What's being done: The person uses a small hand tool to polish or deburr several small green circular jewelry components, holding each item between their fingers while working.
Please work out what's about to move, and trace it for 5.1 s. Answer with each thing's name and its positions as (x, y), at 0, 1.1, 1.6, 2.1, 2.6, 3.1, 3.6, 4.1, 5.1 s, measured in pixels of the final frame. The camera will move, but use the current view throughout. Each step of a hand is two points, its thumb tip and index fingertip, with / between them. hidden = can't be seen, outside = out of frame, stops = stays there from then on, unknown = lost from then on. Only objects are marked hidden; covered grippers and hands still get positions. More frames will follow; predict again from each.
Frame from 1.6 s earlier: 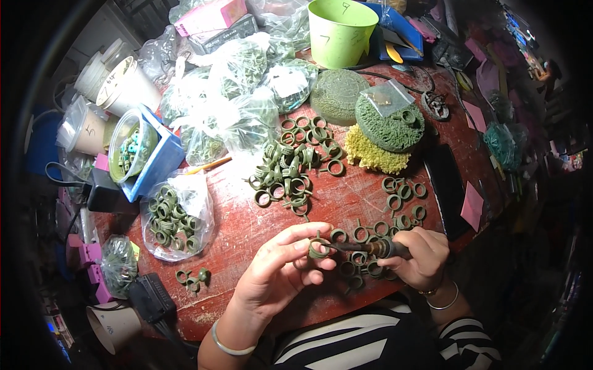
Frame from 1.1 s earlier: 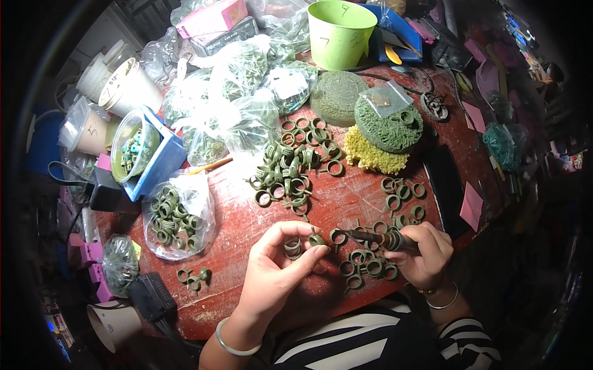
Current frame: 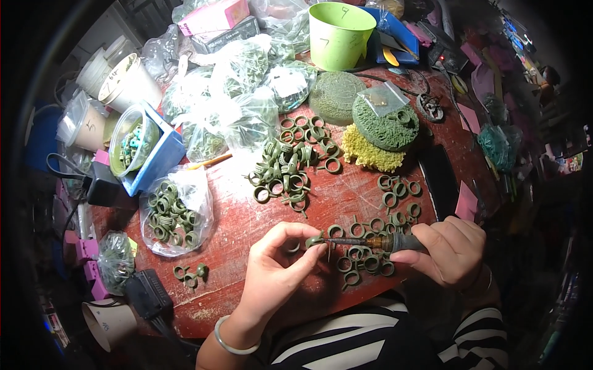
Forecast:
soldering iron with dark handle: (389, 242) (386, 241) (402, 240) (397, 240) (395, 240) (398, 240) (421, 220) (429, 178) (430, 177)
green wax ring: (314, 242) (312, 243) (318, 239) (325, 240) (325, 242) (325, 242) (325, 236) (320, 241) (318, 241)
small bunch of green wax rings: (292, 244) (289, 244) (297, 247) (302, 249) (304, 249) (303, 249) (299, 247) stops
right hand: (394, 254)/(422, 233) (392, 253)/(419, 232) (408, 252)/(438, 231) (409, 250)/(437, 230) (406, 250)/(435, 230) (410, 250)/(439, 231) (423, 239)/(448, 212) (435, 192)/(443, 178) (435, 191)/(444, 179)

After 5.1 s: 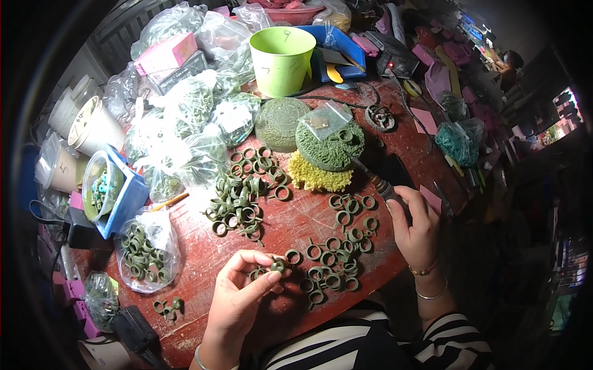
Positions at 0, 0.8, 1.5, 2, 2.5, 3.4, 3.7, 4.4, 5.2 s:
soldering iron with dark handle: (384, 189) (387, 189) (335, 255) (333, 254) (334, 255) hidden hidden (378, 190) (378, 188)
left hand: (275, 276)/(267, 260) (271, 273)/(265, 261) (275, 271)/(271, 245) (276, 271)/(273, 244) (276, 271)/(273, 244) (277, 272)/(273, 243) (278, 272)/(275, 244) (273, 273)/(268, 245) (272, 272)/(269, 246)
right hand: (390, 201)/(398, 188) (394, 203)/(399, 194) (339, 265)/(351, 243) stops

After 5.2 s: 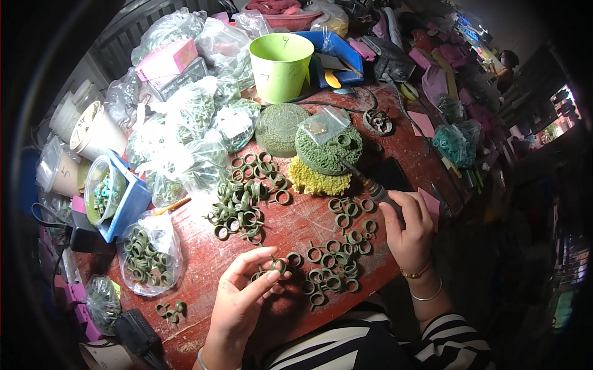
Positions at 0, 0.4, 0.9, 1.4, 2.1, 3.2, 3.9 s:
soldering iron with dark handle: (376, 191) (375, 192) (374, 190) (338, 258) (336, 258) (337, 257) (354, 242)
green wax ring: (279, 266) (278, 267) (278, 267) (283, 265) (284, 264) (283, 265) (248, 250)
left hand: (273, 275)/(270, 250) (274, 275)/(270, 251) (273, 275)/(270, 251) (278, 273)/(274, 248) (279, 274)/(276, 248) (280, 274)/(276, 248) (228, 257)/(242, 251)
right hand: (383, 204)/(391, 192) (382, 203)/(390, 191) (385, 204)/(392, 194) (339, 268)/(351, 246) (339, 268)/(349, 248) (339, 269)/(350, 247) (353, 253)/(366, 233)

